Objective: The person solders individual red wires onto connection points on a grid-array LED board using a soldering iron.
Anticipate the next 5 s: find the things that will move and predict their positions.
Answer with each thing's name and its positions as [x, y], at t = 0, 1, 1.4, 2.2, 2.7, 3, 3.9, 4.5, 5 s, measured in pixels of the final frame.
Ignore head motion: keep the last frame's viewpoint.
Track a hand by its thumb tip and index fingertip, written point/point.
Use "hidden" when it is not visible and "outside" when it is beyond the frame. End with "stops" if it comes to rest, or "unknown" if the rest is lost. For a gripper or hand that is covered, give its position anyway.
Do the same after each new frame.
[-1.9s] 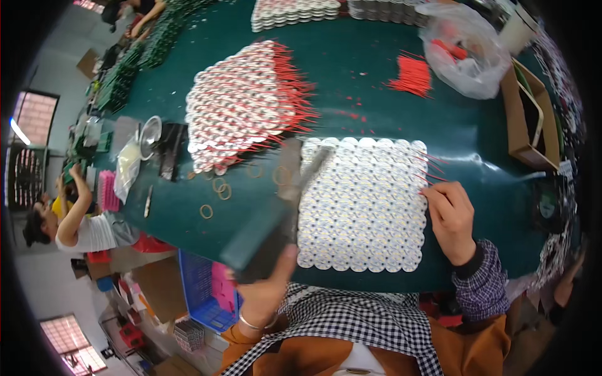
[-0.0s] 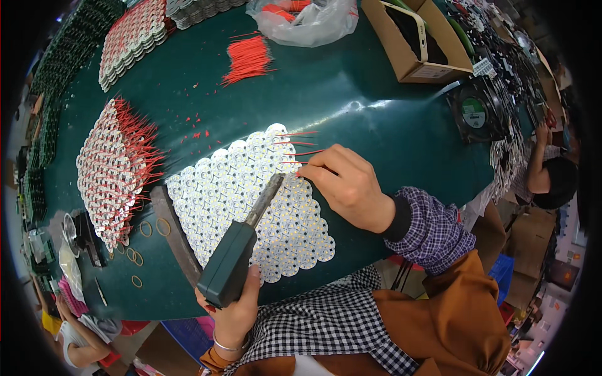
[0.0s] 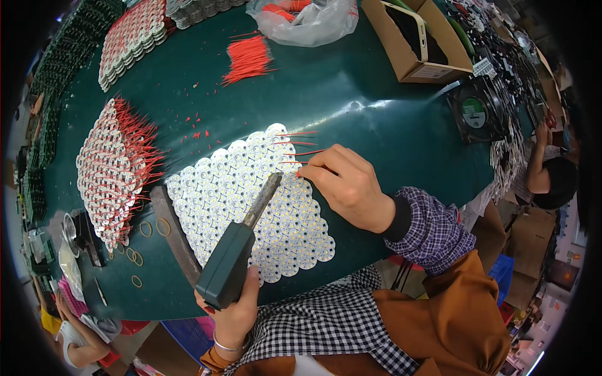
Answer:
dark green soldering gun: [234, 248] [242, 250] [230, 259] [244, 257] [241, 259] [234, 269] [254, 265] [250, 267] [254, 264]
small bunch of red wires: [298, 174] [296, 174] [299, 175] [293, 184] [293, 183] [303, 191] stops
left hand: [250, 270]/[238, 259] [261, 273]/[249, 263] [250, 278]/[233, 261] [259, 281]/[245, 264] [260, 280]/[251, 272] [256, 287]/[240, 269] [268, 285]/[259, 275] [265, 290]/[253, 274] [270, 286]/[264, 280]
right hand: [314, 179]/[307, 173] [314, 183]/[308, 175] [314, 183]/[307, 175] [313, 192]/[304, 185] [312, 192]/[305, 184] [321, 198]/[313, 188] stops

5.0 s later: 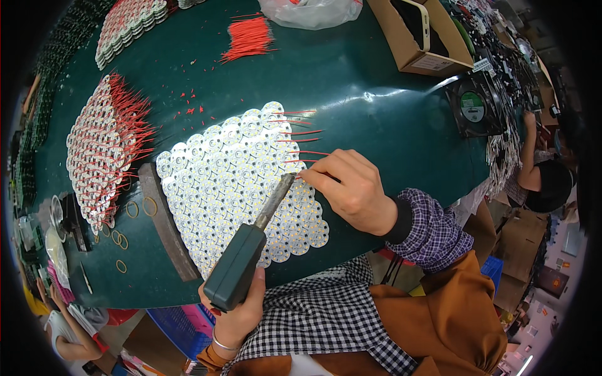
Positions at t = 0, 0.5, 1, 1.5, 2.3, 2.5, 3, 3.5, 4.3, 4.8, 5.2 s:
dark green soldering gun: [244, 249] [231, 261] [242, 257] [235, 264] [247, 268] [250, 268] [244, 273] [246, 274] [237, 281] [232, 267] [244, 258]
small bunch of red wires: [299, 175] [299, 179] [296, 182] [294, 181] [308, 193] [308, 194] [308, 194] [305, 197] [305, 199] [299, 181] [296, 181]
left hand: [260, 272]/[253, 266] [252, 284]/[238, 266] [258, 276]/[251, 272] [254, 286]/[243, 276] [263, 290]/[249, 270] [263, 289]/[251, 270] [262, 289]/[251, 277] [262, 296]/[250, 276] [261, 297]/[248, 284] [255, 287]/[237, 266] [259, 276]/[253, 271]
right hand: [317, 183]/[309, 175] [315, 187]/[308, 178] [314, 190]/[308, 182] [313, 191]/[308, 182] [325, 202]/[319, 194] [325, 203]/[319, 196] [325, 203]/[320, 196] [323, 205]/[317, 199] [320, 208]/[315, 201] [317, 194]/[311, 184] [313, 196]/[304, 183]

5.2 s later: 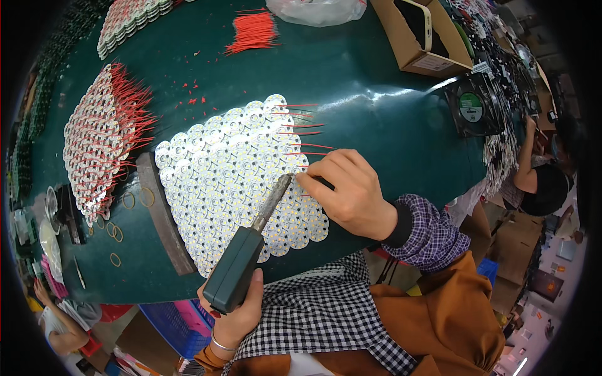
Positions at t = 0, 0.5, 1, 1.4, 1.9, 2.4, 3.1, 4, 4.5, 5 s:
dark green soldering gun: [242, 252] [237, 256] [193, 252] [188, 246] [185, 244] [181, 246] [184, 268] [244, 271] [249, 270] [236, 281]
small bunch of red wires: hidden hidden hidden hidden hidden [249, 19] hidden [315, 210] [315, 210] [311, 220]
left hand: [257, 271]/[251, 265] [256, 278]/[245, 265] [224, 271]/[199, 247] [217, 266]/[195, 245] [208, 261]/[199, 243] [211, 264]/[203, 243] [215, 289]/[191, 262] [257, 291]/[248, 273] [262, 289]/[254, 277] [252, 299]/[242, 280]
right hand: [313, 190]/[305, 177] [312, 188]/[305, 176] [306, 111]/[298, 104] [264, 29]/[259, 29] [259, 33]/[257, 33] [261, 32]/[255, 30] [365, 162]/[365, 158] [332, 216]/[324, 209] [332, 217]/[326, 209] [328, 230]/[323, 219]

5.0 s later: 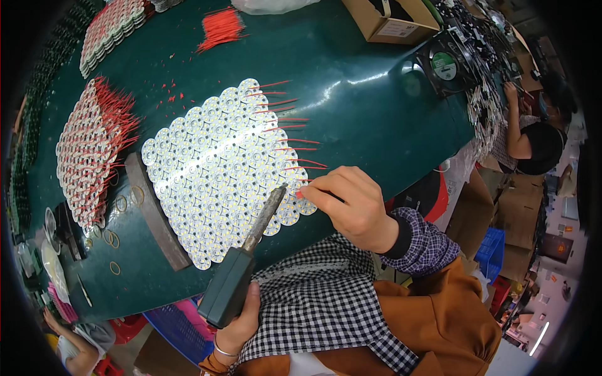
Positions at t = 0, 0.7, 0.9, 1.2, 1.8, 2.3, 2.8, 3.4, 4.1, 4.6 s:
dark green soldering gun: [233, 272] [242, 267] [231, 278] [233, 278] [249, 271] [233, 283] [245, 280] [231, 290] [238, 282] [227, 292]
small bunch of red wires: [299, 195] [297, 193] [297, 193] [310, 200] [311, 203] [312, 207] [308, 211] [308, 211] [293, 210] [294, 212]
left hand: [253, 290]/[240, 269] [255, 286]/[249, 276] [252, 289]/[244, 278] [251, 293]/[240, 274] [263, 289]/[256, 279] [252, 295]/[242, 280] [259, 296]/[252, 284] [249, 299]/[240, 286] [254, 297]/[245, 282] [245, 300]/[236, 290]
right hand: [318, 203]/[310, 191] [316, 201]/[308, 191] [315, 201]/[309, 191] [329, 210]/[321, 196] [327, 210]/[322, 201] [328, 212]/[322, 202] [326, 218]/[318, 207] [325, 219]/[317, 207] [311, 221]/[303, 209] [311, 221]/[303, 209]

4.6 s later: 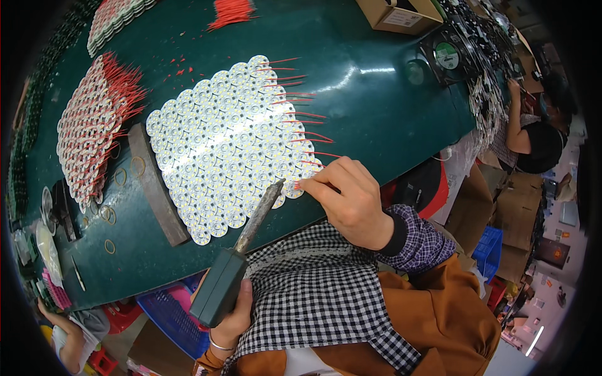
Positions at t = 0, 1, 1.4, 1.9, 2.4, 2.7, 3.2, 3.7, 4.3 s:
dark green soldering gun: [225, 273] [222, 278] [227, 263] [230, 256] [222, 263] [227, 253] [228, 250] [233, 250] [217, 259]
small bunch of red wires: [298, 186] [295, 194] [285, 174] [285, 174] [290, 165] stops
left hand: [243, 282]/[235, 270] [241, 286]/[233, 275] [242, 276]/[230, 257] [245, 270]/[237, 260] [238, 275]/[227, 256] [242, 271]/[231, 249] [244, 268]/[232, 246] [247, 266]/[237, 250] [232, 269]/[222, 252]
right hand: [316, 197]/[308, 183] [313, 202]/[306, 190] [304, 185]/[296, 175] [302, 180]/[293, 172] [309, 177]/[299, 166] stops

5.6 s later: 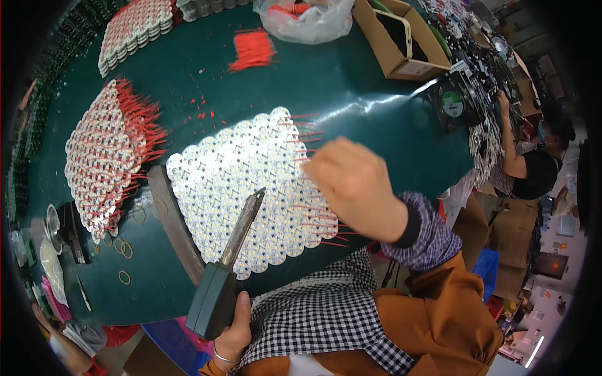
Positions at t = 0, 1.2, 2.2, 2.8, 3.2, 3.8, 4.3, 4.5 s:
dark green soldering gun: [216, 286] [203, 272] [187, 287] [239, 276] [248, 275] [238, 284] [228, 273] [237, 269]
small bunch of red wires: hidden [250, 47] hidden [299, 202] [298, 202] [299, 202] [290, 191] [288, 190]
left hand: [242, 297]/[225, 279] [226, 283]/[205, 264] [214, 293]/[191, 275] [258, 296]/[242, 275] [260, 291]/[253, 282] [255, 296]/[243, 281] [252, 292]/[239, 273] [250, 287]/[238, 271]
right hand: [317, 179]/[308, 173] [262, 52]/[252, 47] [309, 108]/[301, 105] [316, 213]/[308, 199] [316, 214]/[310, 199] [314, 212]/[309, 200] [307, 201]/[299, 189] [305, 198]/[297, 187]

